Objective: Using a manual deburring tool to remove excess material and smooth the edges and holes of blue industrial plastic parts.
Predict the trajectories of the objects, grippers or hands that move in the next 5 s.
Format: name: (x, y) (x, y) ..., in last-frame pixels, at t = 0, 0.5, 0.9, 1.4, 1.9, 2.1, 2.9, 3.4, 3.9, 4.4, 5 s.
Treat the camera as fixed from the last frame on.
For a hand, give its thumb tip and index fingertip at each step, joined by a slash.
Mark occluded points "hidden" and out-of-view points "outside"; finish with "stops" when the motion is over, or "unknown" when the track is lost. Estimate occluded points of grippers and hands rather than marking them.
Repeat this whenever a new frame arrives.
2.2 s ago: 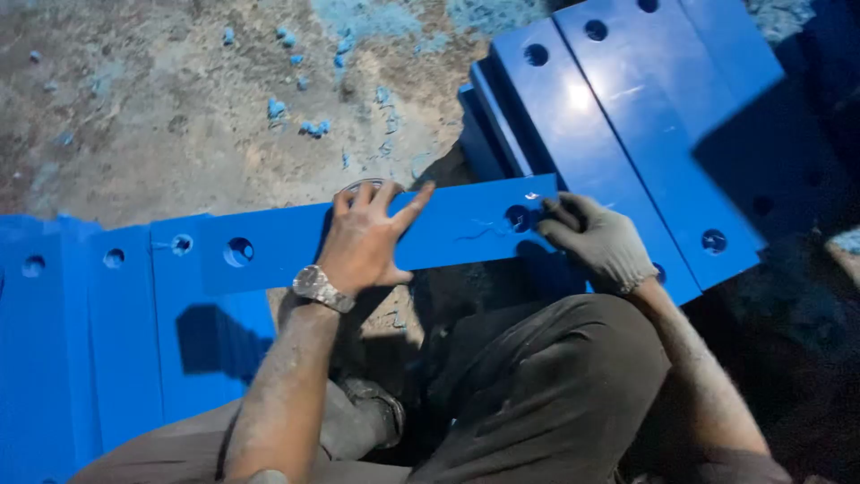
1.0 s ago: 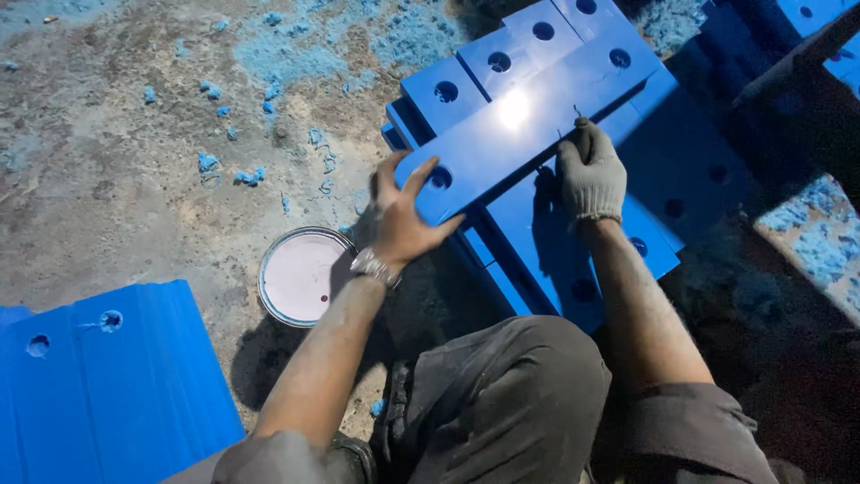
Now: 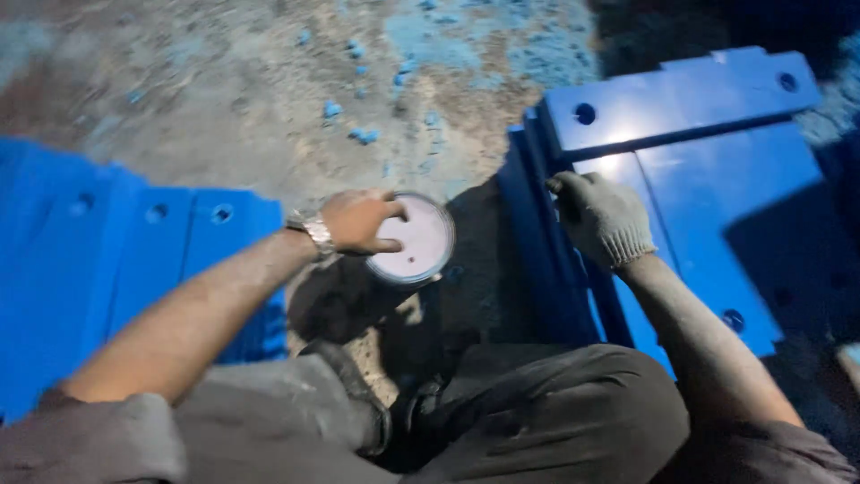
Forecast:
small manual deburring tool: (555, 186) (440, 219) (433, 210) (440, 204) (494, 190) (500, 197) (497, 199) (497, 205) (499, 200) (508, 225) (488, 215)
blue plastic plate with two holes: (56, 304) (56, 304) (76, 295) (152, 272) (333, 235) (360, 233) (356, 231) (361, 228) (361, 229) (362, 230) (368, 226)
left hand: (399, 252)/(399, 220) (230, 256)/(198, 223) (164, 283)/(69, 271) (225, 284)/(167, 236) (339, 272)/(345, 202) (356, 278)/(374, 203) (453, 255)/(451, 183) (438, 235)/(462, 185) (474, 261)/(466, 183) (442, 236)/(465, 186) (475, 262)/(467, 182)
right hand: (559, 204)/(555, 182) (465, 229)/(444, 207) (459, 222)/(447, 201) (479, 214)/(473, 209) (494, 204)/(503, 188) (494, 208)/(519, 200) (501, 202)/(510, 193) (503, 211)/(502, 196) (510, 201)/(525, 191) (514, 232)/(530, 234) (486, 216)/(504, 201)

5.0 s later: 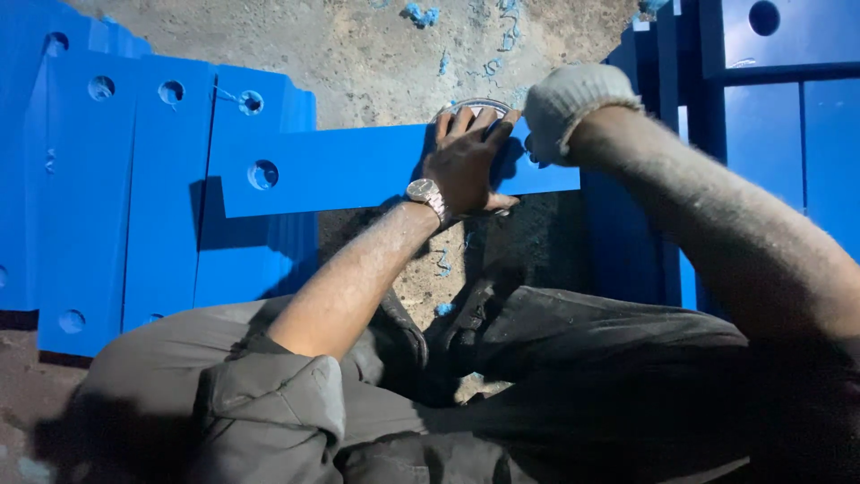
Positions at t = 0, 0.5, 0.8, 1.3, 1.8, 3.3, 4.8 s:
small manual deburring tool: (536, 152) (572, 123) (578, 105) (595, 122) (586, 141) (572, 136) outside
blue plastic plate with two holes: (399, 165) (401, 169) (445, 167) (438, 166) (418, 159) (425, 156) (579, 159)
left hand: (512, 208)/(518, 107) (483, 192)/(509, 116) (513, 279)/(516, 227) (472, 201)/(491, 110) (488, 197)/(496, 107) (464, 154)/(505, 108) (630, 230)/(681, 120)
right hand: (535, 153)/(558, 135) (596, 124)/(601, 119) (582, 110)/(595, 107) (606, 128)/(610, 116) (598, 147)/(600, 134) (577, 134)/(611, 138) outside

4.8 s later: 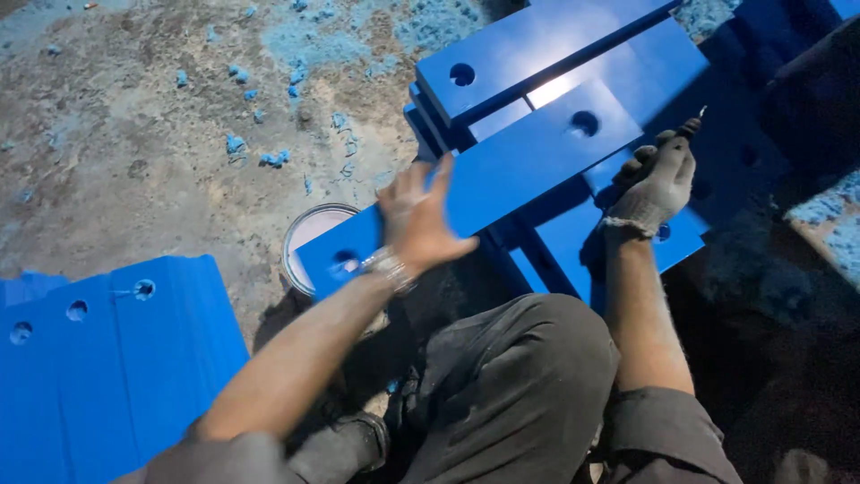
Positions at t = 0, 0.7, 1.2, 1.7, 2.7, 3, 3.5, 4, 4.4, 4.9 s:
small manual deburring tool: (689, 128) (637, 122) (598, 122) (571, 93) (376, 229) (358, 237) (352, 227) (374, 175) (381, 208) (380, 214)
blue plastic plate with two holes: (470, 191) (556, 119) (540, 110) stops
blue plastic plate with two holes: (164, 383) (164, 383) (164, 383) (164, 383) (164, 383) (165, 400) (158, 415) (204, 324) (234, 299) (248, 294)
left hand: (471, 245)/(446, 153) (457, 177)/(413, 165) (461, 174)/(417, 153) (212, 327)/(193, 309) (224, 356)/(146, 331) (226, 356)/(151, 327) (233, 370)/(166, 323) (291, 332)/(296, 242) (347, 292)/(338, 230) (347, 281)/(325, 208)
right hand: (682, 142)/(669, 136) (628, 131)/(623, 135) (594, 136)/(601, 129) (569, 112)/(564, 94) (393, 237)/(382, 223) (378, 245)/(366, 231) (372, 230)/(361, 219) (383, 186)/(376, 172) (391, 213)/(379, 203) (383, 221)/(387, 204)

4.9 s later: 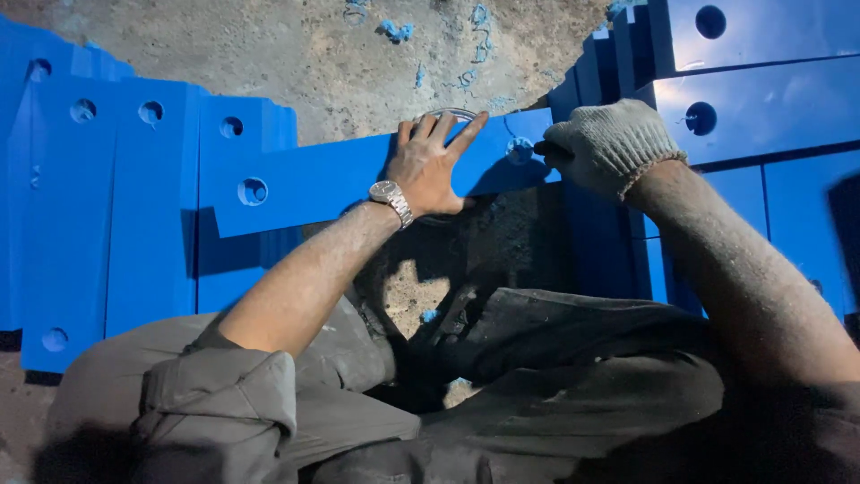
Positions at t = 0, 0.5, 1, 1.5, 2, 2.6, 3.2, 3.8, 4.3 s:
small manual deburring tool: (543, 148) (541, 140) (548, 146) (551, 149) (548, 150) (548, 146) (551, 160) (556, 153) (556, 162)
left hand: (458, 201)/(485, 111) (463, 209)/(493, 117) (474, 214)/(495, 118) (471, 214)/(496, 121) (468, 216)/(495, 120) (469, 216)/(494, 121) (468, 216)/(498, 121) (462, 204)/(498, 121) (466, 209)/(500, 122)
right hand: (545, 157)/(553, 140) (553, 155)/(562, 136) (548, 152)/(570, 142) (556, 156)/(574, 148) (553, 159)/(568, 148) (549, 150)/(571, 143) (554, 168)/(569, 158) (561, 166)/(578, 154) (566, 172)/(577, 162)

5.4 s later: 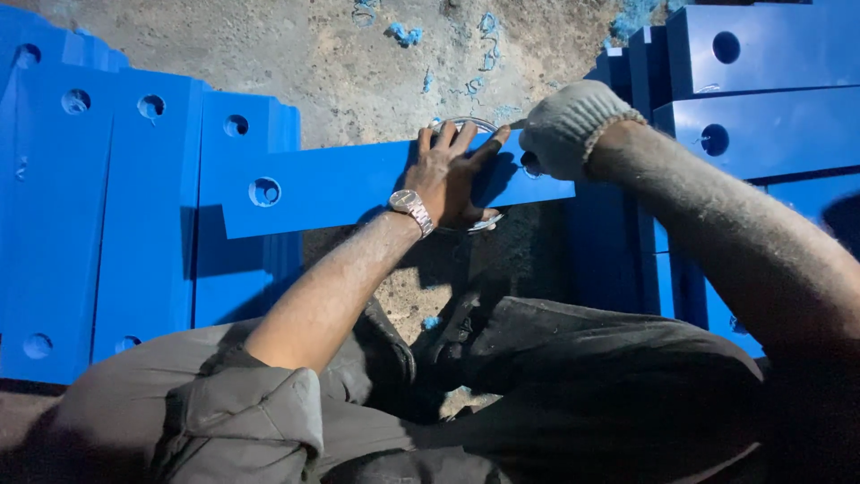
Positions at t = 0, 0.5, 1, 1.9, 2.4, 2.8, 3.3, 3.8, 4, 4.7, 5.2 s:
small manual deburring tool: (529, 157) (549, 149) (562, 170) (563, 182) (565, 159) (572, 161) (551, 179) (545, 164) (543, 158) (578, 138) (569, 150)
blue plastic plate with two holes: (398, 179) (399, 182) (398, 180) (402, 176) (403, 177) (403, 175) (400, 172) (405, 179) (407, 181) (420, 192) (436, 202)
left hand: (495, 221)/(509, 125) (466, 195)/(510, 130) (469, 210)/(511, 129) (471, 203)/(516, 125) (465, 193)/(518, 126) (466, 195)/(517, 124) (462, 170)/(517, 125) (497, 215)/(525, 123) (463, 180)/(516, 139) (463, 257)/(506, 205) (484, 222)/(489, 138)
right hand: (543, 159)/(557, 153) (552, 155)/(564, 150) (561, 175)/(584, 176) (564, 186)/(578, 189) (572, 169)/(585, 161) (577, 173)/(598, 168) (566, 191)/(572, 193) (547, 158)/(561, 155) (556, 145)/(577, 157) (582, 147)/(596, 149) (574, 162)/(586, 156)

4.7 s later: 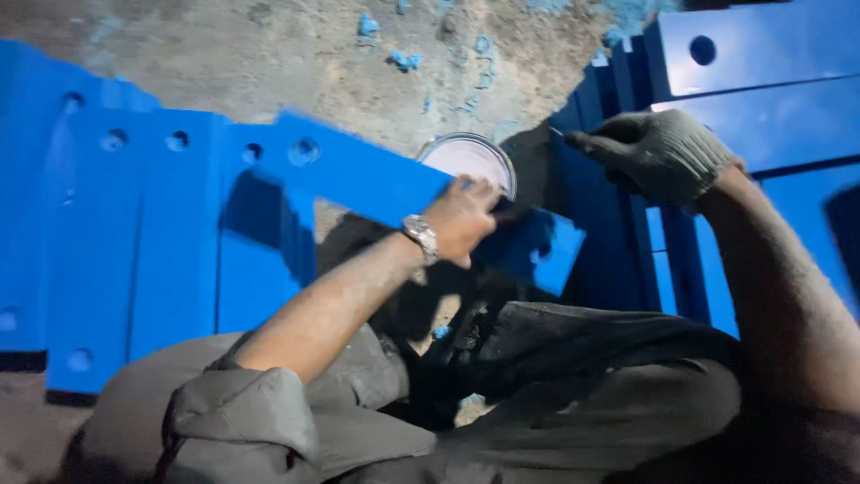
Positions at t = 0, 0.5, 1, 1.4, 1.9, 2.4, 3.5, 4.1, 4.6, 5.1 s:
small manual deburring tool: (574, 138) (567, 150) (564, 156) (561, 154) (565, 163) hidden (565, 174) (768, 251) outside outside
blue plastic plate with two holes: (423, 199) (439, 208) (399, 180) (404, 182) (410, 186) (412, 180) (420, 180) (427, 200) (721, 254) outside
left hand: (469, 260)/(509, 208) (488, 225)/(487, 143) (441, 217)/(442, 139) (473, 205)/(489, 128) (477, 212)/(499, 131) (478, 168)/(507, 126) (481, 179)/(511, 122) (442, 242)/(442, 154) (752, 315)/(795, 209) (851, 299)/outside
right hand: (578, 147)/(593, 148) (572, 162)/(584, 155) (582, 159)/(566, 150) (568, 156)/(570, 150) (587, 168)/(580, 162) (563, 196)/(566, 197) (582, 166)/(584, 170) (772, 267)/(752, 263) outside outside

